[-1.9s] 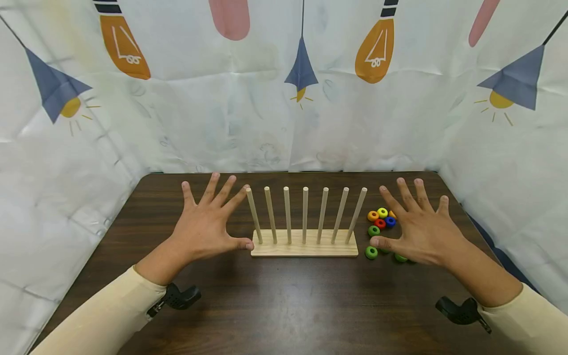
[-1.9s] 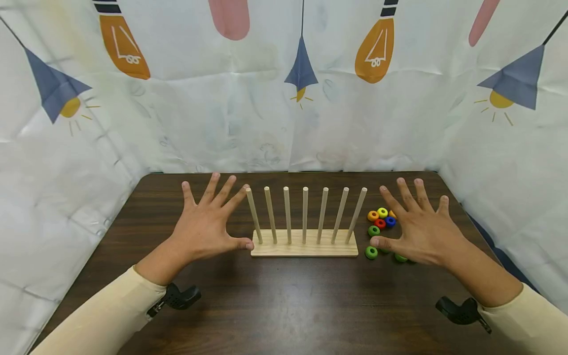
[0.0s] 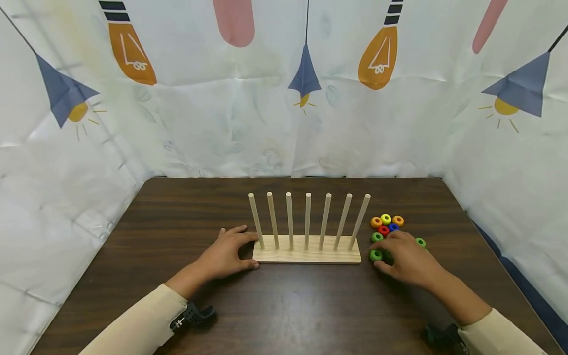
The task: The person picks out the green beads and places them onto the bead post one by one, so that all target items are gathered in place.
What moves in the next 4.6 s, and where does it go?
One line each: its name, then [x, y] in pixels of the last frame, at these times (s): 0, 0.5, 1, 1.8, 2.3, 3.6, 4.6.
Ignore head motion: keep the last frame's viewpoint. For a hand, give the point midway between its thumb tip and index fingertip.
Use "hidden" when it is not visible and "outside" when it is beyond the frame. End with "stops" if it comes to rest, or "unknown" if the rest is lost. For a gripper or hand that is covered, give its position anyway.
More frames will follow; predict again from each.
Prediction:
green bead: [375, 255] [381, 233] [386, 217] [384, 201] [382, 195] [360, 193] [344, 193]
right hand: [367, 261] [372, 237] [377, 223] [375, 206] [372, 200] [350, 198] [334, 197]

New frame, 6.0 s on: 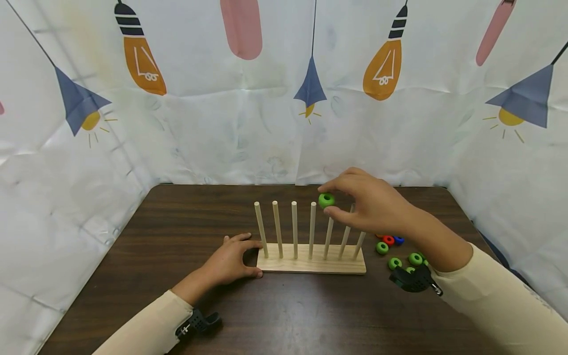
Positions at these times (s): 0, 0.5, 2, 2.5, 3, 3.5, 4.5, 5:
green bead: [327, 200] [319, 200] [295, 200] [287, 200] [279, 198] [269, 199] [256, 202] [266, 256]
right hand: [316, 205] [309, 204] [283, 204] [273, 204] [267, 203] [256, 204] [242, 207] [269, 204]

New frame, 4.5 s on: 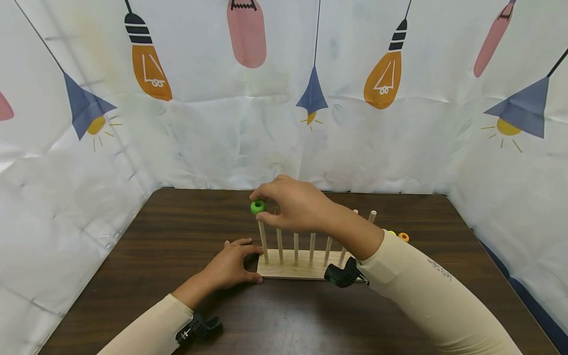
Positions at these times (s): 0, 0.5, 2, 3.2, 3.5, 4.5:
green bead: [257, 207] [267, 260] stops
green bead: [381, 254] [381, 254] [381, 254] [381, 254] [380, 252] [387, 233]
right hand: [245, 211] [271, 208] [386, 218] [375, 260] [374, 259] [381, 238]

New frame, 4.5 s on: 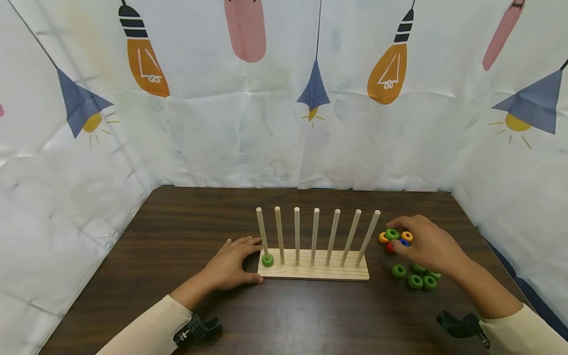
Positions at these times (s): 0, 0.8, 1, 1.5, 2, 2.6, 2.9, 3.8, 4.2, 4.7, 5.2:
green bead: [392, 235] [396, 222] [397, 219] [397, 213] [395, 208] [387, 207] [384, 207] [370, 208] [363, 208] [354, 208] [345, 208]
right hand: [384, 238] [389, 227] [389, 223] [388, 216] [386, 211] [379, 210] [375, 210] [362, 211] [355, 212] [346, 213] [337, 212]

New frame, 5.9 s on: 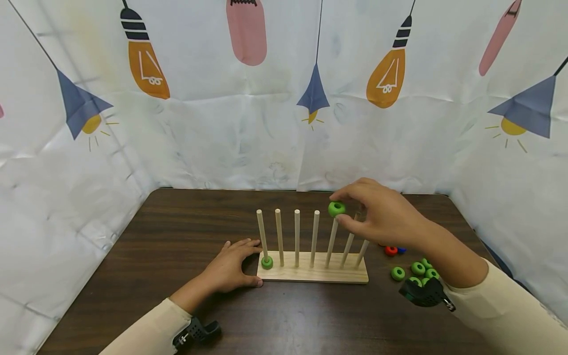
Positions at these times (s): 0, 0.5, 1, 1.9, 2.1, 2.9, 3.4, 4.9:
green bead: [336, 209] [328, 209] [321, 208] [310, 206] [306, 206] [294, 205] [282, 206] [259, 209]
right hand: [328, 213] [319, 213] [312, 212] [300, 211] [296, 211] [283, 210] [271, 210] [246, 214]

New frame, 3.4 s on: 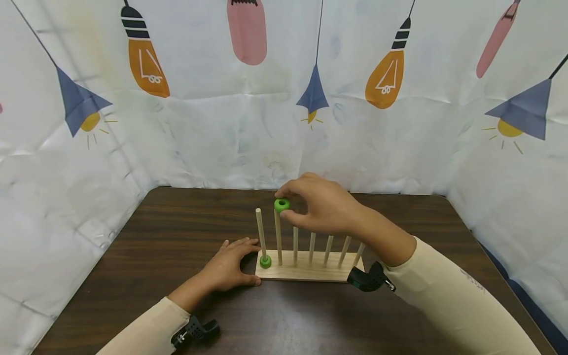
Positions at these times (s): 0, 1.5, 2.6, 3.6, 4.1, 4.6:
green bead: [281, 205] [258, 208] [264, 256] stops
right hand: [271, 209] [246, 212] [351, 212] [386, 250] [388, 273] [388, 278]

